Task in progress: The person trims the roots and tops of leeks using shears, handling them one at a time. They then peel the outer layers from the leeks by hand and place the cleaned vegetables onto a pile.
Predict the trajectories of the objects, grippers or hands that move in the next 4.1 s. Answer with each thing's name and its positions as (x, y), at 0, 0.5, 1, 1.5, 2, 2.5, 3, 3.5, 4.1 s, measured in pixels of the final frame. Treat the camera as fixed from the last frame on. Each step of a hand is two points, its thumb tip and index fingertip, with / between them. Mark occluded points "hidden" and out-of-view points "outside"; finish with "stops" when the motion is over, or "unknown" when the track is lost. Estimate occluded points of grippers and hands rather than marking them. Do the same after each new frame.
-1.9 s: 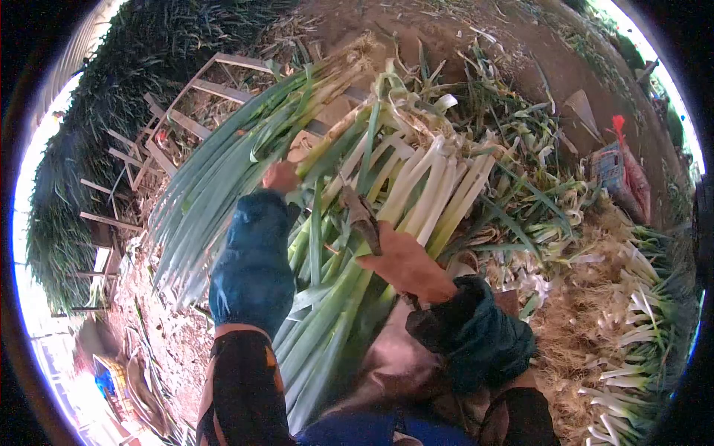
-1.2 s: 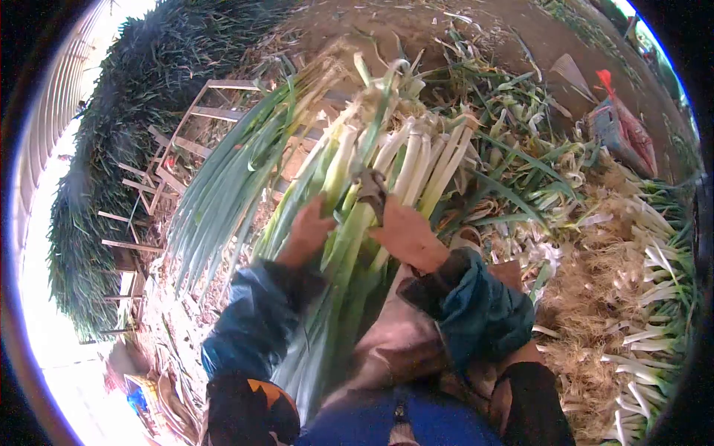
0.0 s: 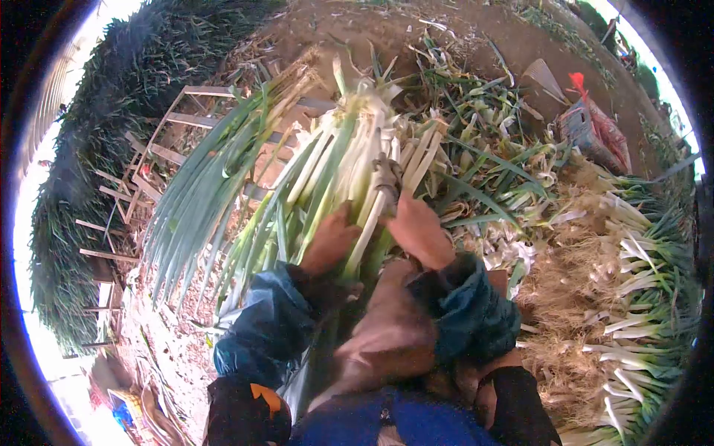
metal air-nozzle peeling tool: (385, 181) (337, 213) (329, 220) (329, 224) (360, 203) (383, 201) (350, 185) (371, 175) (322, 194)
small bunch of thick leeks: (347, 217) (312, 212) (312, 212) (312, 212) hidden hidden hidden hidden hidden
slender leek: hidden (253, 197) (254, 184) (284, 200) (327, 219) (322, 233) (324, 232) (332, 220) hidden
left hand: (355, 234)/(348, 209) (258, 204)/(255, 203) (254, 186)/(251, 188) (292, 212)/(285, 205) (332, 236)/(328, 214) (322, 239)/(320, 220) (320, 245)/(318, 224) (328, 245)/(329, 226) (225, 207)/(210, 190)
right hand: (384, 214)/(406, 202) (349, 254)/(358, 235) (343, 263)/(350, 234) (343, 273)/(351, 232) (364, 245)/(383, 223) (382, 239)/(402, 221) (354, 219)/(372, 205) (364, 212)/(383, 195) (331, 240)/(347, 210)

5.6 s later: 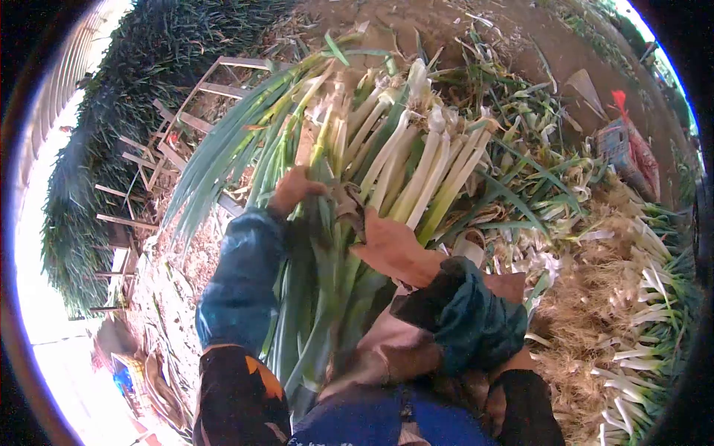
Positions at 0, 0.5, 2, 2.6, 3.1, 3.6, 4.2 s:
metal air-nozzle peeling tool: (349, 207) (376, 228) (387, 203) (373, 213) (356, 231) (363, 267) (363, 232)
bunch of leafy leeks: (315, 184) (338, 188) (349, 272) (364, 243) hidden hidden hidden
handful of leeks: hidden hidden (316, 210) (309, 189) (315, 194) (314, 222) (300, 213)
left hand: (323, 189)/(311, 181) (353, 194)/(337, 182) (349, 291)/(341, 263) (307, 192)/(306, 189) (305, 207)/(312, 195) (316, 214)/(321, 207) (298, 206)/(298, 205)
right hand: (359, 249)/(374, 225) (386, 270)/(403, 247) (391, 243)/(409, 226) (381, 255)/(398, 235) (371, 283)/(383, 238) (383, 316)/(391, 281) (372, 273)/(390, 250)

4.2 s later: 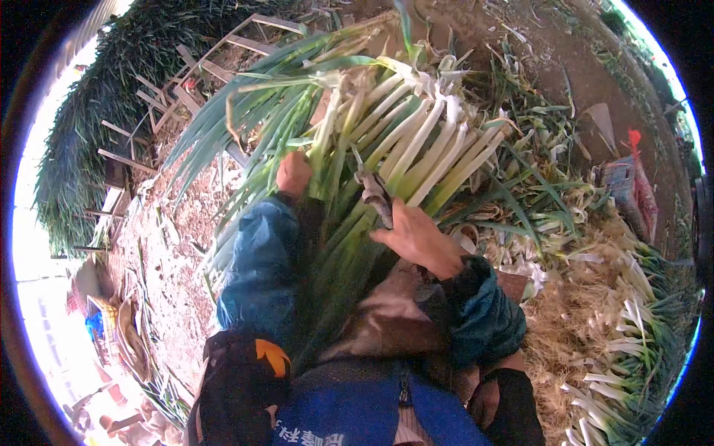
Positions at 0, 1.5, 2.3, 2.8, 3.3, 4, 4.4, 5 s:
metal air-nozzle peeling tool: (374, 192) (389, 152) (420, 157) (378, 177) (386, 167) (378, 138) (452, 159) (427, 152)
handful of leeks: (311, 167) (357, 175) (375, 171) (380, 181) hidden hidden hidden hidden
long green and white leek: hidden hidden (345, 128) (342, 142) (346, 175) (344, 161) (383, 166) (361, 156)
left hand: (309, 162)/(308, 162) (353, 183)/(346, 172) (369, 152)/(365, 154) (339, 141)/(335, 136) (338, 192)/(339, 164) (352, 191)/(344, 171) (388, 189)/(383, 173) (269, 109)/(245, 80)
right hand: (375, 233)/(396, 214) (390, 185)/(402, 178) (414, 196)/(434, 184) (379, 215)/(395, 197) (384, 205)/(403, 192) (384, 171)/(395, 163) (433, 194)/(459, 177) (416, 183)/(429, 162)

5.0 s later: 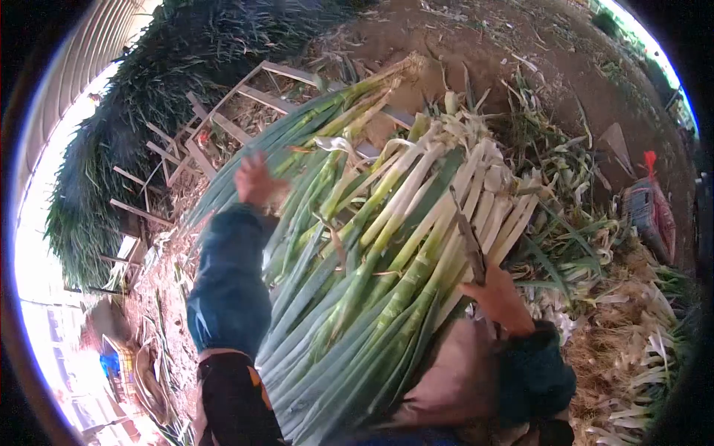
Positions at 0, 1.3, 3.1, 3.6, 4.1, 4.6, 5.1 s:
metal air-nozzle peeling tool: (473, 251) (402, 333) (399, 251) (412, 252) (463, 272) (491, 276) (506, 253)
bunch of blue-green leeks: (279, 139) (313, 339) (319, 308) (308, 267) stops
long green and white leek: hidden hidden (357, 301) (365, 287) (411, 289) (437, 274) (438, 290)
left hand: (291, 187)/(261, 152) (323, 408)/(310, 395) (316, 315)/(324, 304) (374, 292)/(367, 277) (411, 295)/(407, 286) (441, 288)/(433, 284) (447, 302)/(445, 300)
right hand: (462, 289)/(474, 260) (413, 381)/(432, 346) (408, 294)/(413, 287) (419, 288)/(426, 289) (465, 309)/(475, 300) (487, 316)/(503, 301) (494, 292)/(503, 285)

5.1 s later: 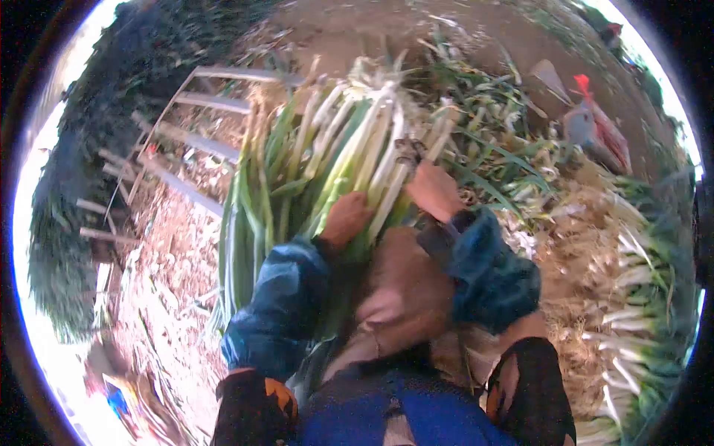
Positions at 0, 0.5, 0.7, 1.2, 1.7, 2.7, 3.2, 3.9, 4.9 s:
metal air-nozzle peeling tool: (411, 155) (374, 200) (350, 205) (328, 233) (320, 206) (322, 205) (320, 159) (338, 165) (321, 215)
bunch of blue-green leeks: (249, 212) (256, 207) (253, 205) (269, 238) (271, 229) (283, 227) (295, 226) (324, 212) (307, 214)
long green and white leek: (359, 201) (320, 213) hidden hidden hidden hidden hidden hidden hidden
few leeks with loose leaves: hidden hidden hidden hidden hidden hidden (242, 216) (242, 216) (266, 188)
left hand: (372, 212)/(372, 213) (245, 196)/(240, 196) (250, 197)/(236, 196) (292, 238)/(269, 227) (274, 220)/(273, 216) (299, 232)/(292, 223) (309, 228)/(301, 222) (336, 218)/(322, 209) (274, 193)/(270, 190)
right hand: (409, 190)/(419, 185) (382, 237)/(398, 217) (361, 244)/(377, 217) (347, 274)/(360, 241) (335, 241)/(349, 219) (343, 240)/(353, 220) (331, 188)/(339, 183) (357, 192)/(365, 183) (339, 254)/(354, 226)

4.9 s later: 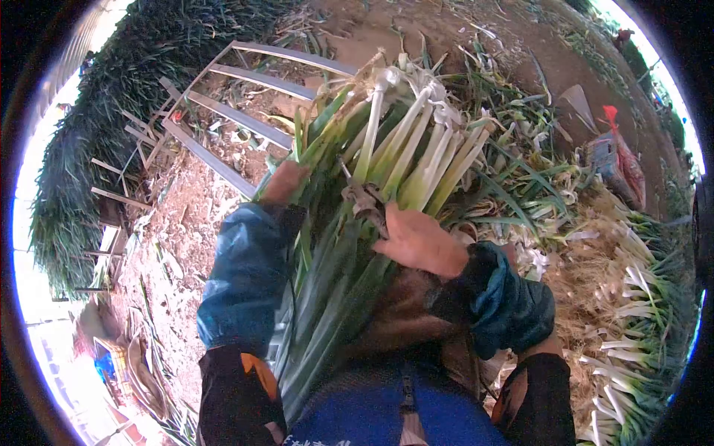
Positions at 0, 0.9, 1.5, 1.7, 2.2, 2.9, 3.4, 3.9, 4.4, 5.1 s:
metal air-nozzle peeling tool: (366, 204) (370, 196) (434, 168) (433, 172) (461, 169) (446, 170) (350, 189) (433, 198) (437, 163) (418, 210)
few leeks with loose leaves: (303, 169) (326, 173) (377, 178) (388, 176) (413, 183) (372, 189) (372, 177) hidden hidden hidden
thin leek with dry skin: hidden hidden hidden hidden (313, 173) (313, 173) (311, 178) (386, 169) (397, 175) (374, 181)
left hand: (308, 176)/(303, 172) (331, 170)/(327, 168) (376, 190)/(373, 175) (383, 191)/(378, 180) (402, 199)/(398, 180) (362, 187)/(362, 179) (312, 170)/(307, 171) (389, 177)/(389, 163) (393, 187)/(394, 172) (374, 186)/(374, 187)
right hand: (380, 246)/(396, 220) (383, 231)/(396, 213) (444, 203)/(454, 189) (442, 208)/(453, 198) (456, 204)/(472, 195) (445, 202)/(456, 184) (371, 226)/(385, 205) (436, 237)/(454, 213) (445, 195)/(457, 186) (439, 255)/(448, 216)

